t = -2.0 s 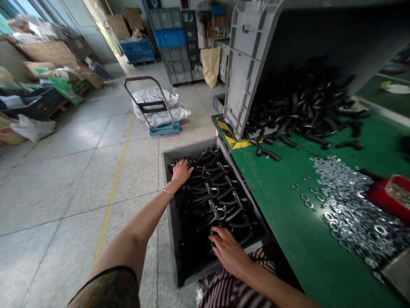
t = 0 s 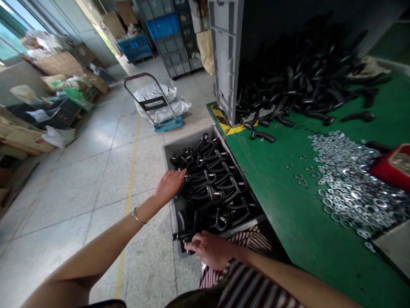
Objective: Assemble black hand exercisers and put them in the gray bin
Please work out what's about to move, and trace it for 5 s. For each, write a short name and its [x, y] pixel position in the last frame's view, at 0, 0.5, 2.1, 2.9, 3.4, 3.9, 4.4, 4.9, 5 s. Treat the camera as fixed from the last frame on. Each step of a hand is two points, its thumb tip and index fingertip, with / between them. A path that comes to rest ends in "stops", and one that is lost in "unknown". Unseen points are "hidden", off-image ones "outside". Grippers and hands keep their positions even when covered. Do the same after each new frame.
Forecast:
black hand exerciser: [184, 240] [188, 238] [200, 226] hidden hidden hidden hidden hidden hidden
black plastic handle with socket: [263, 136] [263, 136] [263, 136] [263, 136] [272, 129] [304, 141] stops
left hand: [183, 181]/[183, 176] [188, 203]/[193, 195] [193, 202]/[193, 189] [226, 180]/[227, 170] [289, 148]/[280, 142] [348, 175]/[350, 172] outside outside outside
right hand: [195, 258]/[188, 253] [199, 253]/[195, 242] [208, 229]/[207, 228] unknown

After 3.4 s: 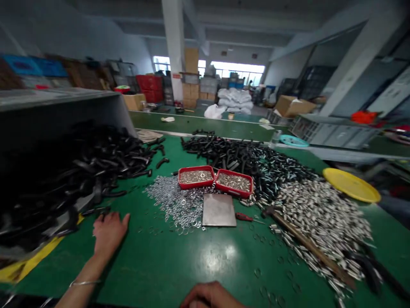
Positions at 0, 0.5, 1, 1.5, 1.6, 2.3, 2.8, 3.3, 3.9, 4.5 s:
black plastic handle with socket: [101, 211] [141, 198] [141, 198] [141, 198] [141, 198] [141, 198] [141, 198] [141, 198] [162, 201] [219, 224]
silver metal spring: hidden hidden [254, 196] [266, 192] [264, 192] [225, 203] [227, 205] [228, 202] [234, 202] [235, 207]
left hand: [131, 214]/[123, 213] [167, 206]/[169, 201] [227, 231]/[235, 230] [261, 216]/[261, 215] [259, 213]/[259, 213] [222, 204]/[223, 205] [225, 206]/[226, 205] [214, 211]/[218, 206] [166, 202]/[166, 191] [228, 223]/[230, 213]
right hand: [189, 307]/outside [258, 215]/[251, 211] [256, 196]/[256, 195] [267, 194]/[264, 193] [266, 194]/[264, 194] [228, 202]/[227, 203] [229, 205]/[227, 205] [229, 202]/[227, 200] [233, 203]/[233, 203] [233, 208]/[231, 207]

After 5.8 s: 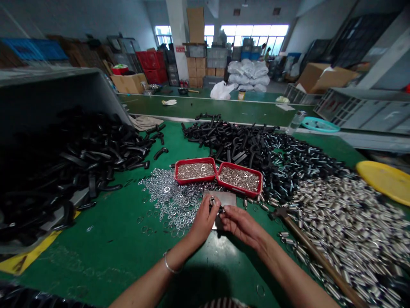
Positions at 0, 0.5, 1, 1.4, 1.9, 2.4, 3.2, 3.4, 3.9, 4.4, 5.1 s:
silver metal spring: [212, 200] [212, 199] [212, 198] [207, 198] [210, 198] [211, 199] [212, 201] [209, 200] [222, 199] [225, 204] [225, 204]
black-knobbed adjusting screw: hidden hidden hidden [243, 209] [226, 212] [222, 212] [220, 214] [219, 212] hidden hidden hidden
wooden-handled hammer: [313, 252] [313, 252] [313, 252] [313, 252] [313, 252] [313, 252] [313, 252] [313, 252] [313, 252] [306, 242] [303, 230]
left hand: [218, 202]/[218, 204] [223, 199]/[222, 201] [221, 200]/[221, 205] [214, 198]/[216, 203] [216, 201]/[218, 205] [216, 202]/[215, 206] [217, 204]/[218, 204] [213, 200]/[215, 202] [225, 204]/[224, 207] [232, 178]/[231, 179] [232, 172]/[233, 171]
right hand: [224, 208]/[221, 211] [222, 217]/[220, 204] [289, 185]/[286, 182] [251, 214]/[249, 207] [229, 215]/[230, 214] [221, 212]/[222, 220] [222, 210]/[218, 223] [220, 209]/[219, 222] [224, 217]/[225, 209] [280, 225]/[273, 224] [293, 221]/[294, 219]

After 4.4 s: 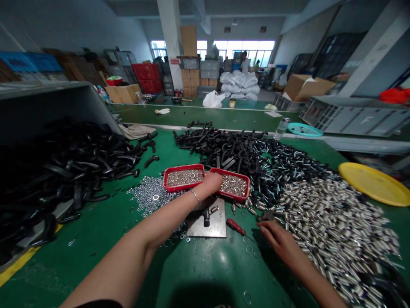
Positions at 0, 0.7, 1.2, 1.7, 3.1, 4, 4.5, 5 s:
black plastic handle with socket: [206, 216] [206, 216] [206, 216] [207, 218] [211, 231] [224, 231] [206, 232] [204, 238]
wooden-handled hammer: [288, 244] [288, 232] [261, 222] [251, 234] hidden [249, 227] stops
left hand: [219, 183]/[219, 184] [220, 177]/[221, 176] [211, 181]/[215, 183] [207, 203]/[205, 207] [216, 244]/[211, 216] [236, 250]/[226, 224] [160, 171]/[165, 166] [157, 164]/[159, 159]
right hand: [265, 228]/[259, 227] [277, 224]/[279, 221] [251, 218]/[249, 211] [242, 225]/[239, 229] [216, 216]/[215, 216] [230, 220]/[222, 218] [207, 218]/[206, 218] unknown

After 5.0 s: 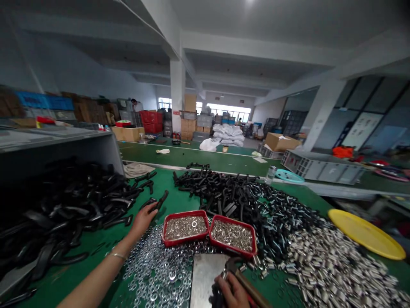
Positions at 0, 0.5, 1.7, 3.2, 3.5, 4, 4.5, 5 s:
black plastic handle with socket: outside outside outside [213, 305] stops
black hooked plastic handle: [156, 204] outside [211, 286] [205, 283] [205, 283] [205, 283] [205, 283] [214, 271]
left hand: [159, 211]/[161, 204] outside [216, 293]/[213, 289] [224, 231]/[224, 232] [225, 231]/[224, 230] [226, 229]/[226, 229] [219, 235]/[222, 232] [216, 272]/[215, 276]

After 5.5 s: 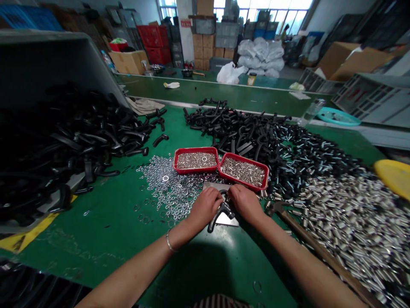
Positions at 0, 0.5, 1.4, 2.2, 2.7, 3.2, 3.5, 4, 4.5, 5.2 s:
black plastic handle with socket: [217, 216] [216, 217] [221, 213] [217, 218] [225, 218] [225, 216] [225, 216] [225, 219] [226, 217] [225, 214]
black hooked plastic handle: [222, 195] [222, 196] [224, 199] [209, 216] [215, 202] [211, 210] [211, 210] [211, 210] [211, 211] [211, 208]
wooden-handled hammer: [311, 244] [311, 244] [281, 231] [307, 225] [323, 242] stops
red-handled screwdriver: [250, 218] [250, 218] [250, 218] [250, 218] [249, 212] [237, 185] [235, 183] [231, 186] [238, 184] [238, 186]
left hand: [222, 199]/[221, 202] [221, 198]/[220, 200] [219, 217]/[225, 206] [217, 205]/[216, 187] [217, 209]/[216, 199] stops
right hand: [230, 192]/[230, 195] [235, 196]/[234, 195] [253, 211]/[252, 208] [286, 210]/[286, 211] [253, 216]/[256, 216] [229, 187]/[230, 188] [227, 187]/[227, 188] [221, 191]/[223, 191] [231, 184]/[232, 185] [228, 197]/[228, 196]

